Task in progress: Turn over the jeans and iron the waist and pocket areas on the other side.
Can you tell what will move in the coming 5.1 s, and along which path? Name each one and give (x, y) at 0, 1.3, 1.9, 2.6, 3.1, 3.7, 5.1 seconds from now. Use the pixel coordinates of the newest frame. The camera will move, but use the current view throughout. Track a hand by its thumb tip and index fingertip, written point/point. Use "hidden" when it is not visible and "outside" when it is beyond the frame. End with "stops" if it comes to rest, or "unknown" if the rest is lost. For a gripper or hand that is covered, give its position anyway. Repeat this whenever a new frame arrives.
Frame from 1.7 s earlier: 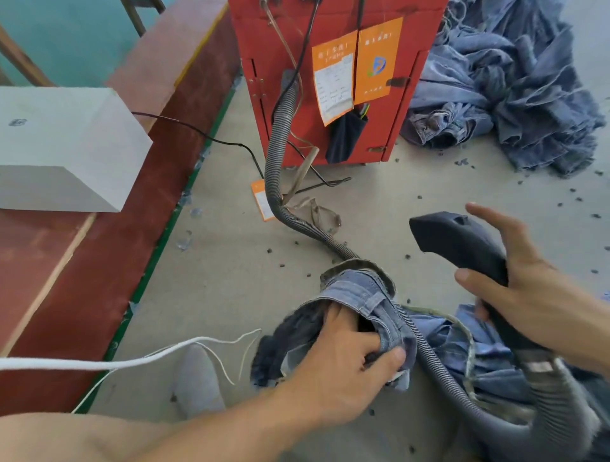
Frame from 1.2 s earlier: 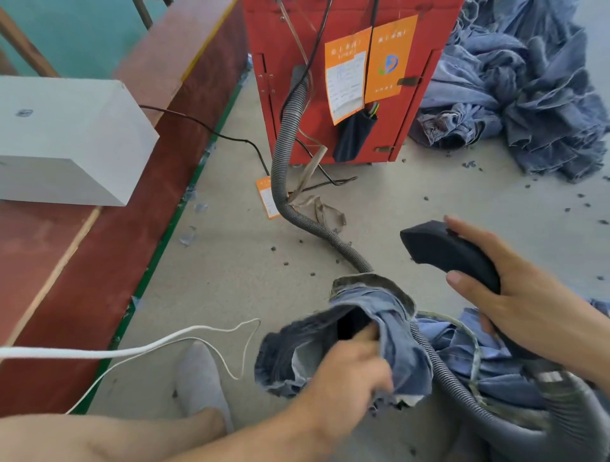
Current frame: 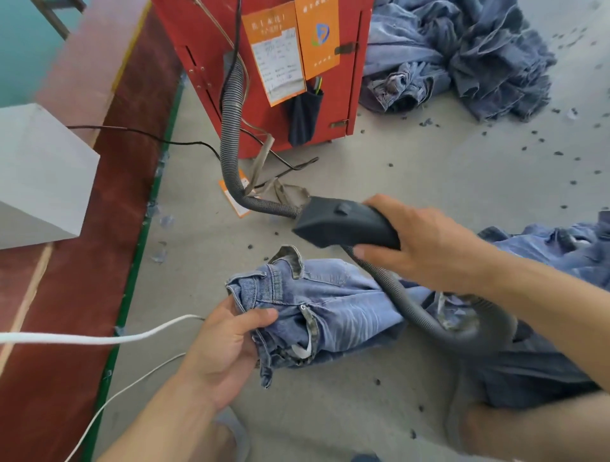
black handheld nozzle with grey ribbed hose: (367, 227) (417, 217) (429, 231) (438, 211) (427, 239) (414, 246) (392, 236)
blue jeans with camouflage pocket flaps: (319, 310) (324, 317) (344, 325) (338, 312) (329, 310) (334, 321) (334, 324)
left hand: (278, 316)/(283, 289) (271, 327)/(290, 297) (317, 311)/(334, 309) (336, 321)/(347, 288) (332, 338)/(354, 301) (321, 385)/(356, 341) (317, 350)/(345, 316)
right hand: (357, 249)/(360, 222) (406, 238)/(406, 220) (414, 252)/(413, 233) (420, 222)/(429, 216) (411, 268)/(404, 249) (394, 269)/(391, 265) (371, 257)/(381, 248)

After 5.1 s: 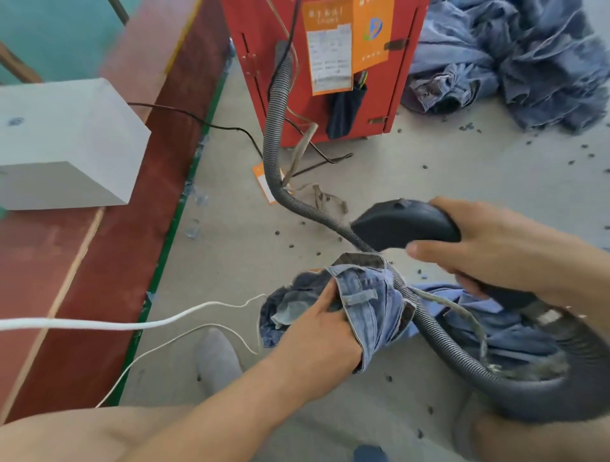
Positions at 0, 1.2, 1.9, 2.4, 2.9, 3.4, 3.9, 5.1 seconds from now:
black handheld nozzle with grey ribbed hose: (434, 229) (429, 282) (425, 271) (410, 290) (397, 279) (410, 241) (419, 243) (451, 258)
blue jeans with camouflage pocket flaps: (362, 310) (340, 303) (338, 304) (334, 313) (341, 315) (359, 307) (364, 311) (360, 315)
left hand: (344, 331)/(373, 303) (299, 264)/(321, 277) (302, 268)/(333, 279) (308, 260)/(330, 270) (316, 262)/(339, 271) (328, 265)/(350, 276) (327, 267)/(351, 275) (318, 263)/(336, 279)
right hand: (409, 247)/(421, 239) (415, 290)/(422, 284) (404, 266)/(411, 266) (395, 305)/(399, 289) (384, 297)/(394, 282) (392, 255)/(406, 248) (400, 252)/(415, 249) (429, 269)/(438, 268)

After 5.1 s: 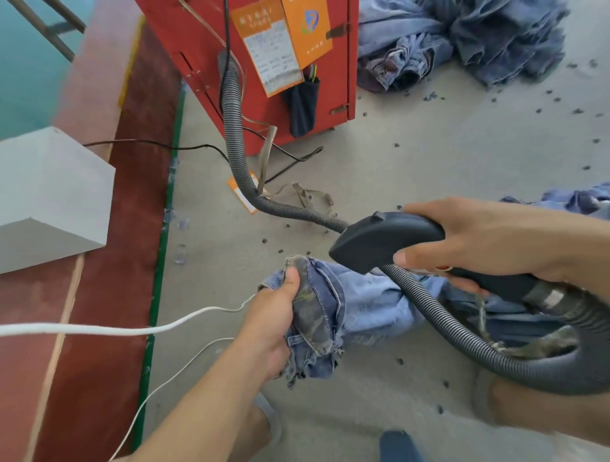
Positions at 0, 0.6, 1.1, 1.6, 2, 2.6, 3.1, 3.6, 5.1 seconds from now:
black handheld nozzle with grey ribbed hose: (415, 240) (397, 246) (397, 235) (415, 238) (412, 232) (418, 252) (398, 246) (425, 264) (412, 211)
blue jeans with camouflage pocket flaps: (348, 310) (351, 310) (362, 303) (353, 298) (353, 295) (349, 300) (353, 301) (342, 295) (346, 296)
left hand: (297, 267)/(319, 279) (321, 273)/(341, 277) (346, 299)/(356, 287) (329, 292)/(342, 282) (326, 289)/(339, 279) (324, 287)/(339, 272) (329, 296)/(340, 279) (338, 322)/(358, 288) (316, 261)/(345, 257)
right hand: (396, 255)/(404, 252) (377, 259)/(384, 253) (381, 245)/(386, 241) (400, 258)/(405, 250) (396, 251)/(398, 240) (404, 268)/(407, 255) (385, 265)/(390, 255) (417, 283)/(405, 261) (398, 225)/(396, 157)

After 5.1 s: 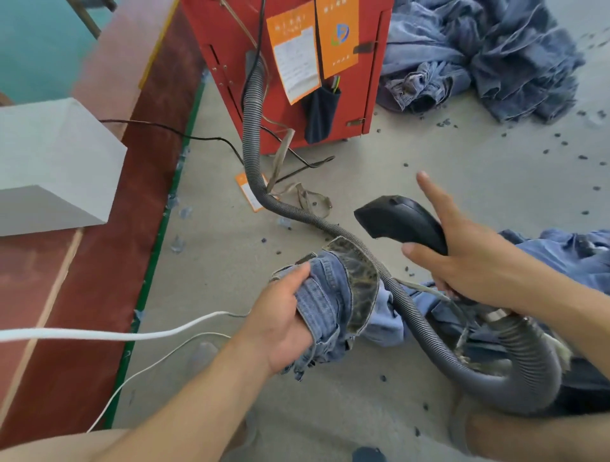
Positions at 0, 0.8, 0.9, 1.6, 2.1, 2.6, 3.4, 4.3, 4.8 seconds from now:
black handheld nozzle with grey ribbed hose: (419, 231) (450, 206) (454, 200) (426, 239) (408, 236) (404, 258) (407, 244) (400, 176) (384, 195)
blue jeans with camouflage pocket flaps: (343, 305) (346, 314) (342, 322) (340, 317) (341, 316) (348, 339) (330, 319) (326, 281) (323, 287)
left hand: (318, 266)/(347, 267) (347, 300)/(364, 285) (336, 267)/(360, 287) (326, 307)/(344, 271) (297, 248)/(343, 262) (354, 359)/(367, 332) (298, 269)/(314, 280) (261, 243)/(266, 244) (337, 323)/(343, 326)
right hand: (404, 242)/(410, 176) (436, 216)/(445, 227) (450, 215)/(453, 220) (422, 265)/(411, 247) (394, 253)/(397, 242) (374, 275)/(378, 259) (395, 262)/(376, 208) (424, 194)/(384, 137) (374, 229)/(379, 177)

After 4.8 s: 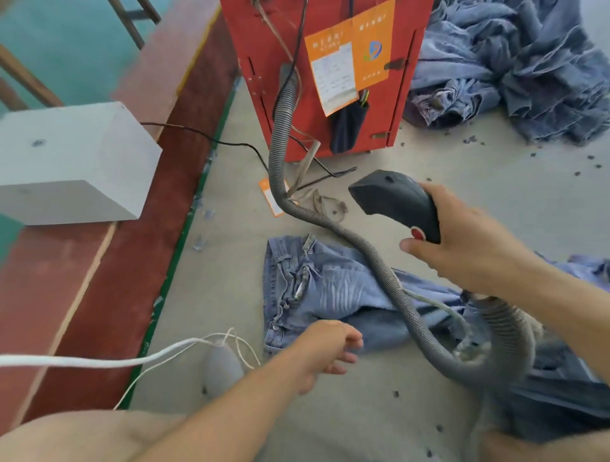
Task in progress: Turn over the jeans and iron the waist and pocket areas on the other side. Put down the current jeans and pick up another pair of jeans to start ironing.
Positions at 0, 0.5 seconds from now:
black handheld nozzle with grey ribbed hose: (412, 208) (339, 251)
left hand: (356, 332)/(361, 336) (374, 279)/(361, 282)
right hand: (399, 241)/(408, 190) (447, 273)/(471, 244)

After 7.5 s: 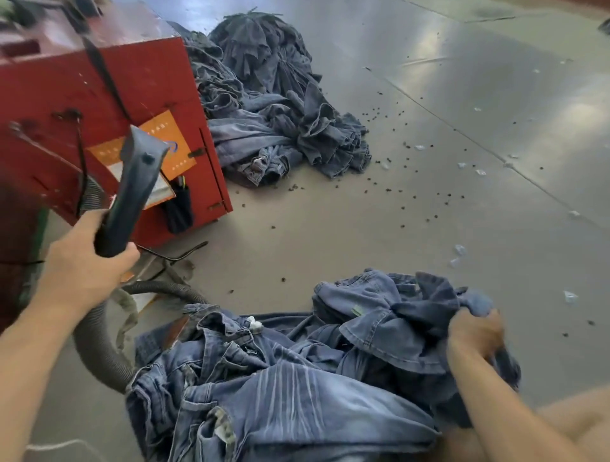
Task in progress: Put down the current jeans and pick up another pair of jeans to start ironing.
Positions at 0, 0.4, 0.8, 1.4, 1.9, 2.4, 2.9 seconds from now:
black handheld nozzle with grey ribbed hose: (129, 195) (163, 208) (159, 220) (221, 193) (309, 237) (367, 219) (423, 185)
bundle of blue jeans with green tie: (324, 371) (308, 382) (311, 388) (317, 385) stops
left hand: (138, 245)/(117, 215) (161, 258)/(153, 235) (143, 271)/(136, 245) (188, 242)/(190, 204) (229, 334)/(219, 308) (135, 256)/(120, 243) (167, 110)/(146, 75)
right hand: (461, 317)/(468, 316) (302, 382)/(302, 390) (277, 460)/(273, 377) (297, 451)/(315, 460) (285, 223)/(285, 229) (352, 197)/(358, 206) (420, 160)/(417, 166)

